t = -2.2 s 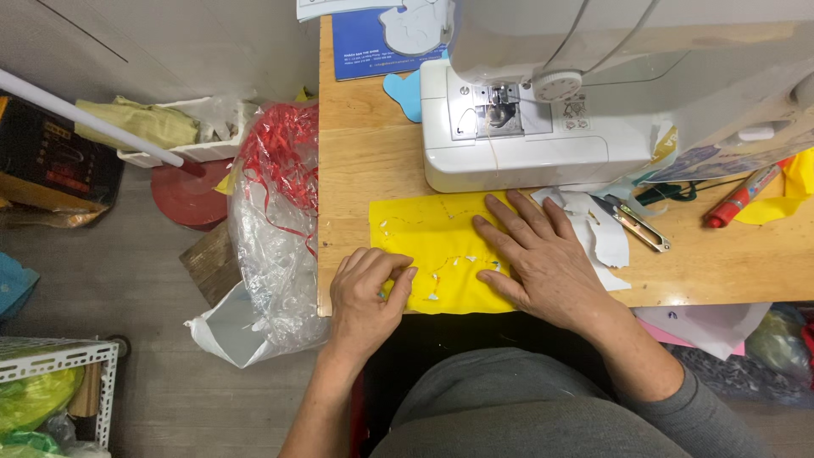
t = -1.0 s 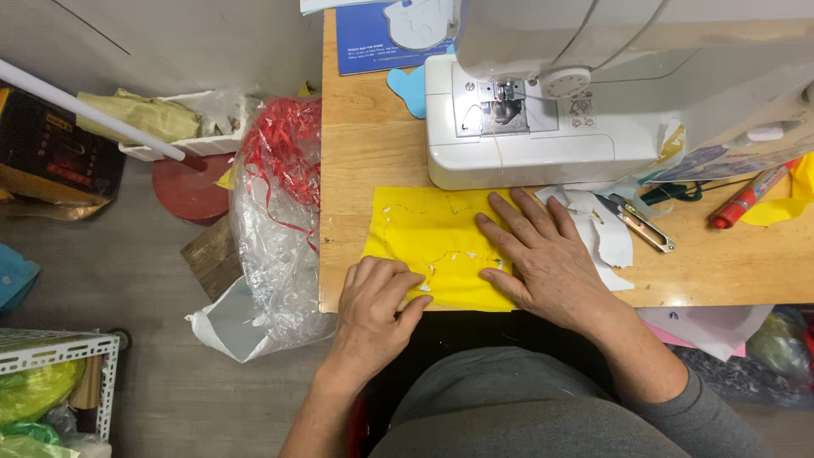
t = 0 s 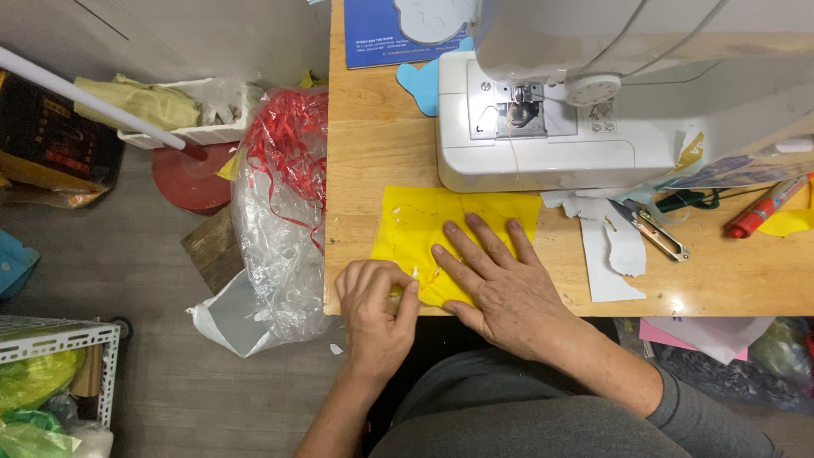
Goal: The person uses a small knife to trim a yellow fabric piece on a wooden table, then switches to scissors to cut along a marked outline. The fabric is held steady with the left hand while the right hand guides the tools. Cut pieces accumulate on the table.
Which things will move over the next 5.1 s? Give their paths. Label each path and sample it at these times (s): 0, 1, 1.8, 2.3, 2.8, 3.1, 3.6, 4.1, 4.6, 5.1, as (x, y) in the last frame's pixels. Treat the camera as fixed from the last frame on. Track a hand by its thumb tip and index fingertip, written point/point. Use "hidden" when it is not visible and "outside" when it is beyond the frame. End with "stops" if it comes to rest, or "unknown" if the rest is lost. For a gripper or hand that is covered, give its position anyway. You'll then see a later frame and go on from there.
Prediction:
small metal thread snips: (654, 230) (654, 230) (653, 218) (488, 284) (445, 288) (440, 288) (437, 293) (440, 282) (432, 291) (450, 295)
left hand: (413, 284)/(411, 290) (409, 292)/(412, 302) (402, 295)/(406, 289) (406, 294)/(404, 277) (400, 293)/(403, 277) (399, 289)/(401, 276) (398, 285)/(399, 275) (393, 284)/(392, 273) (392, 284)/(391, 272) (373, 295)/(379, 288)
right hand: (446, 308)/(434, 251) (502, 274)/(492, 238) (677, 226)/(664, 219) (469, 292)/(469, 270) (434, 296)/(432, 274) (431, 296)/(432, 275) (428, 296)/(431, 283) (428, 291)/(430, 274) (420, 293)/(423, 284) (438, 302)/(440, 280)

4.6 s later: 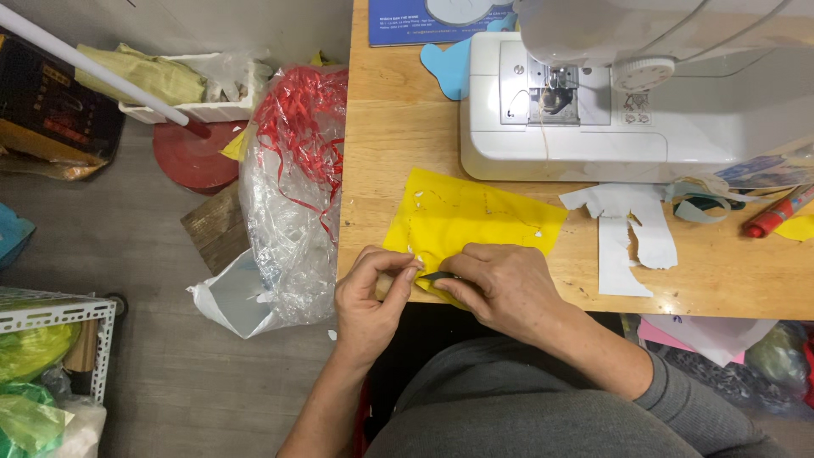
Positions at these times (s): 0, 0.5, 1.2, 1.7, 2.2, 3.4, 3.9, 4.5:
yellow fabric piece with stitched outline: (471, 232) (473, 230) (482, 230) (486, 230) (488, 232) (493, 250) (485, 252) (485, 253)
small metal thread snips: (452, 277) (468, 282) (493, 276) (510, 276) (513, 278) (525, 313) (544, 262) (544, 254)
left hand: (411, 268)/(411, 256) (392, 278)/(398, 272) (400, 261)/(416, 250) (414, 272)/(437, 272) (456, 313)/(462, 283) (445, 307)/(448, 304) (435, 263)/(435, 249) (452, 276)/(444, 245)
right hand: (439, 279)/(441, 270) (455, 289)/(458, 267) (480, 285)/(478, 259) (492, 285)/(491, 255) (495, 286)/(495, 253) (502, 310)/(504, 293) (522, 258)/(510, 252) (521, 247)/(510, 244)

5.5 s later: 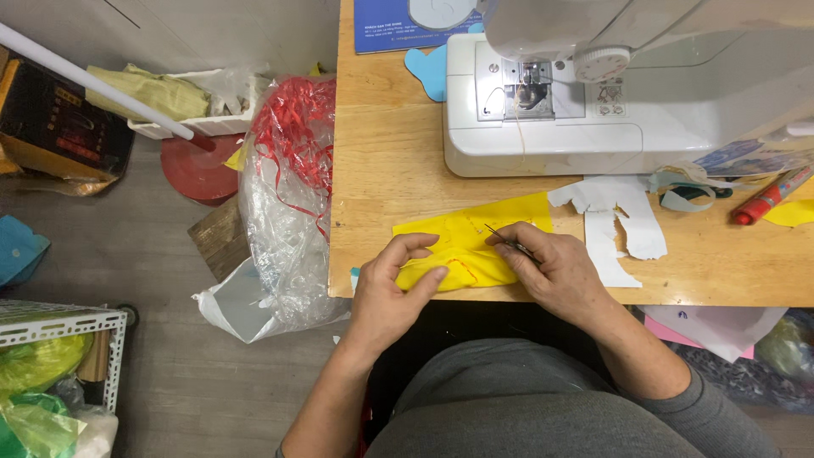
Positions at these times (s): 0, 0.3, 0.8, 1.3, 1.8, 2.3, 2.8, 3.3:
small metal thread snips: (516, 247) (516, 248) (514, 250) (518, 258) (525, 269) (566, 238) (546, 237) (536, 233)
torn white paper scrap: (636, 218) (636, 218) (636, 218) (636, 218) (636, 218) (650, 205) (704, 204) (732, 202)
left hand: (441, 269)/(433, 235) (442, 273)/(443, 237) (433, 268)/(441, 252) (438, 274)/(444, 262) (436, 276)/(438, 248) (432, 266)/(432, 246) (418, 251)/(419, 240) (458, 279)/(443, 217)
right hand: (501, 243)/(493, 239) (502, 245)/(494, 241) (500, 250)/(493, 247) (496, 259)/(493, 259) (504, 273)/(498, 270) (553, 240)/(555, 225) (540, 248)/(557, 218) (735, 208)/(730, 214)

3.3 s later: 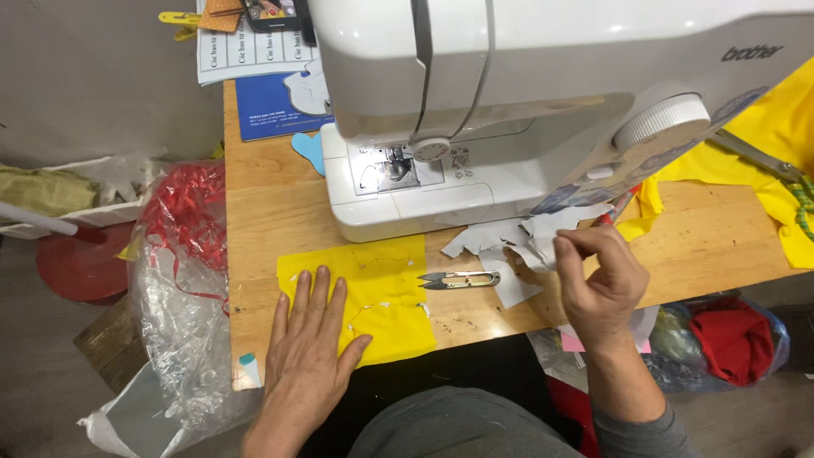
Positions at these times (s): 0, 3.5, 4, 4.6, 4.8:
yellow fabric piece with stitched outline: (359, 300) (246, 367) (262, 332) (272, 338) (276, 338)
large scissors with green-yellow handles: (776, 170) hidden (524, 367) (510, 358) (489, 354)
left hand: (366, 337)/(341, 280) (310, 400)/(285, 360) (317, 364)/(321, 348) (319, 381)/(328, 365) (321, 386)/(331, 370)
right hand: (562, 236)/(561, 241) (703, 267)/(683, 263) (573, 417)/(541, 381) (558, 384)/(530, 352) (525, 386)/(505, 382)

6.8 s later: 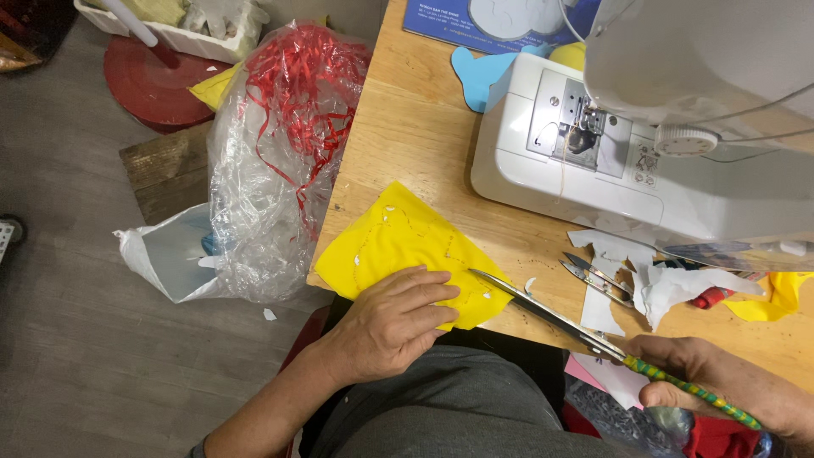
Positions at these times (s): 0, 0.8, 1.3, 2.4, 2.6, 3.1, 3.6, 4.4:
large scissors with green-yellow handles: (603, 345) (582, 368) (573, 379) (569, 371) (568, 371) (578, 365) (591, 349) (589, 333)
right hand: (640, 393)/(617, 379) (614, 416)/(583, 412) (606, 427)/(571, 402) (594, 414)/(562, 405) (588, 414)/(555, 403) (601, 412)/(562, 384) (621, 396)/(609, 390) (627, 381)/(602, 346)

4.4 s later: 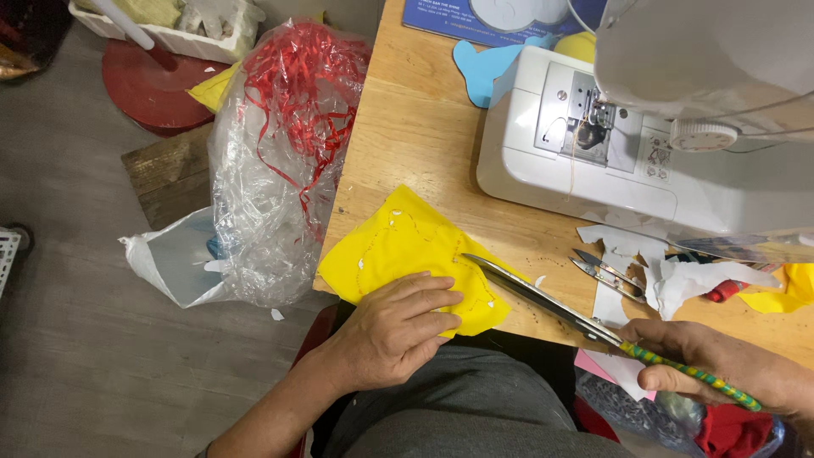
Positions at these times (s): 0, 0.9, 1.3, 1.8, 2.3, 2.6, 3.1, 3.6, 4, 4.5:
yellow fabric piece with stitched outline: (415, 260) (408, 261) (408, 262) (412, 264) (416, 258) (431, 267) (460, 289) stops
large scissors with green-yellow handles: (599, 331) (619, 312) (622, 306) (625, 307) (615, 351) (586, 379) (569, 372) (578, 374) (569, 363) (566, 363)
left hand: (443, 331)/(456, 322) (437, 332)/(449, 324) (436, 327)/(446, 322) (438, 329)/(446, 323) (438, 317)/(454, 305) (445, 323)/(465, 312) (482, 358)/(497, 332) (462, 308)/(470, 307) (460, 310)/(467, 312) (466, 318)/(472, 312)
right hand: (640, 380)/(613, 344) (656, 366)/(643, 320) (660, 355)/(650, 312) (662, 356)/(650, 307) (670, 404)/(638, 383) (633, 432)/(577, 382) (592, 427)/(557, 407) (609, 413)/(565, 393) (606, 417)/(564, 398) (609, 416)/(560, 398)

